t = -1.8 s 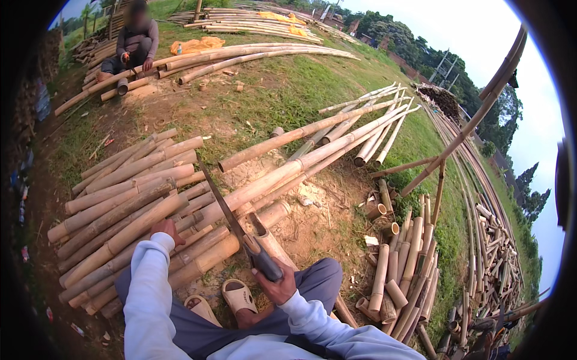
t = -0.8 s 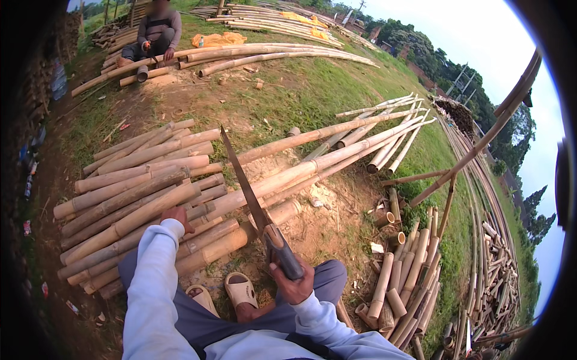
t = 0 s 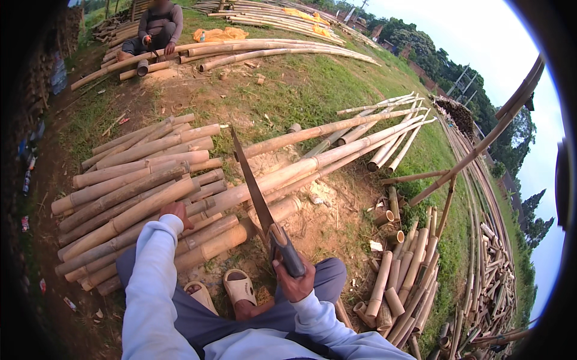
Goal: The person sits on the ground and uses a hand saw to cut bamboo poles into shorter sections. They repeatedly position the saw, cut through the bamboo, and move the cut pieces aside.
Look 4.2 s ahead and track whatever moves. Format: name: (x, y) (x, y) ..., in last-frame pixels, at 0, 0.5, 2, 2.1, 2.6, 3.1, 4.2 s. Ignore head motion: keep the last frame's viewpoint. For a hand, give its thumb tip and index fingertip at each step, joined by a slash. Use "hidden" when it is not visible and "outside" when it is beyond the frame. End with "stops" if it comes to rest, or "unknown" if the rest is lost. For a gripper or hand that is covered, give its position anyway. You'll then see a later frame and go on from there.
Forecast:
hand saw with dark handle: (262, 210) (263, 209) (275, 208) (275, 209) (278, 207) (255, 208) (238, 224)
right hand: (275, 263)/(279, 261) (276, 263)/(281, 261) (282, 263)/(287, 257) (282, 263)/(286, 257) (285, 258)/(289, 256) (267, 259)/(274, 260) (258, 267)/(262, 264)

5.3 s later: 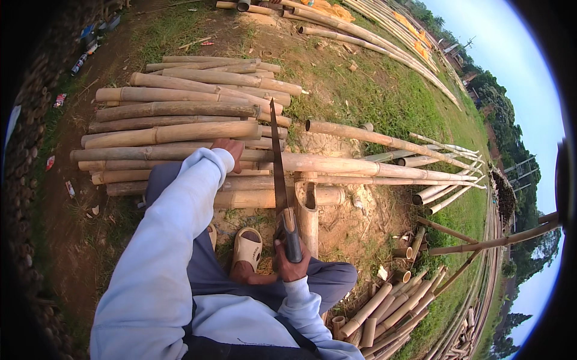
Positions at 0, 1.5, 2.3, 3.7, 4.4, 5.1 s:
hand saw with dark handle: (280, 184) (282, 186) (281, 186) (283, 184) (279, 188) (285, 217)
right hand: (277, 243)/(280, 239) (280, 242)/(284, 237) (277, 241)/(282, 235) (286, 240)/(289, 236) (279, 243)/(282, 235) (287, 284)/(291, 271)

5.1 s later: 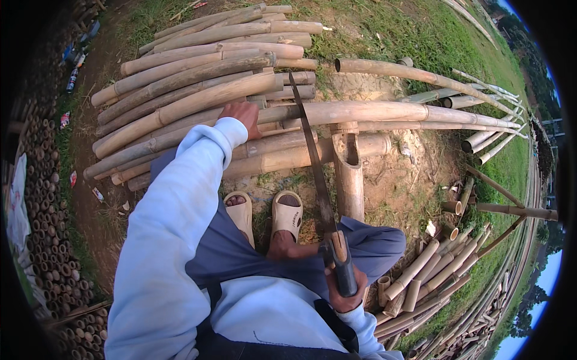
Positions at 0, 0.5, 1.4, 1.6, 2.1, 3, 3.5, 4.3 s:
hand saw with dark handle: (321, 184) (321, 189) (305, 106) (319, 184) (312, 153) (301, 98) (300, 99) (309, 134)
thin bamboo measuring stick: (182, 135) (181, 135) (183, 131) (183, 133) (179, 132) (174, 136) (223, 211) (230, 208)
left hand: (255, 132)/(249, 118) (254, 134)/(246, 122) (258, 133)/(248, 122) (255, 134)/(247, 119) (257, 133)/(249, 119) (264, 122)/(257, 102) (246, 155)/(252, 149) (261, 129)/(256, 111)
right hand: (326, 266)/(330, 250) (324, 273)/(329, 259) (309, 168)/(313, 164) (324, 260)/(329, 242) (317, 224)/(323, 212) (302, 152)/(309, 144) (306, 153)/(311, 149) (315, 200)/(321, 192)

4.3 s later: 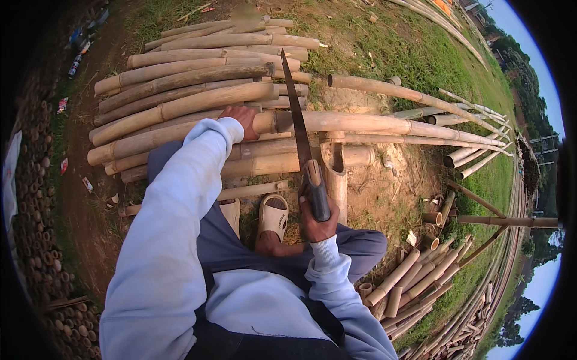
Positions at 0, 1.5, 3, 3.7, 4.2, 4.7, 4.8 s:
hand saw with dark handle: (301, 139) (297, 122) (304, 123) (295, 123) (296, 124) stops
left hand: (255, 133)/(252, 115) (185, 154)/(185, 131) (204, 157)/(199, 128) unknown
right hand: (304, 200)/(309, 193) (296, 177)/(301, 170) (298, 176)/(304, 168) (295, 176)/(300, 172) (297, 174)/(302, 170) (299, 184)/(303, 177) (299, 189)/(304, 183)

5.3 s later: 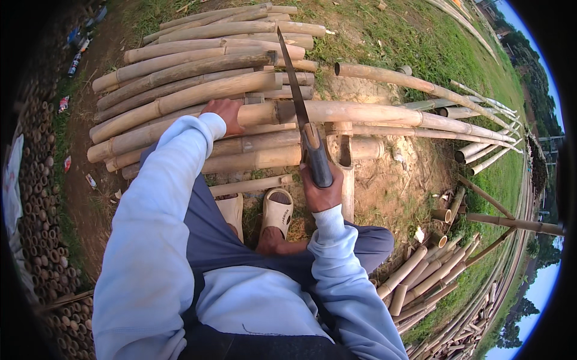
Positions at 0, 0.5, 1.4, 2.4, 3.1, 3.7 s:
hand saw with dark handle: (300, 110) (301, 109) (306, 167) (305, 108) stops
right hand: (304, 176)/(308, 173) (304, 178)/(307, 175) (311, 234)/(315, 222) (302, 162)/(307, 160) (308, 168)/(312, 169) (307, 159)/(311, 160)

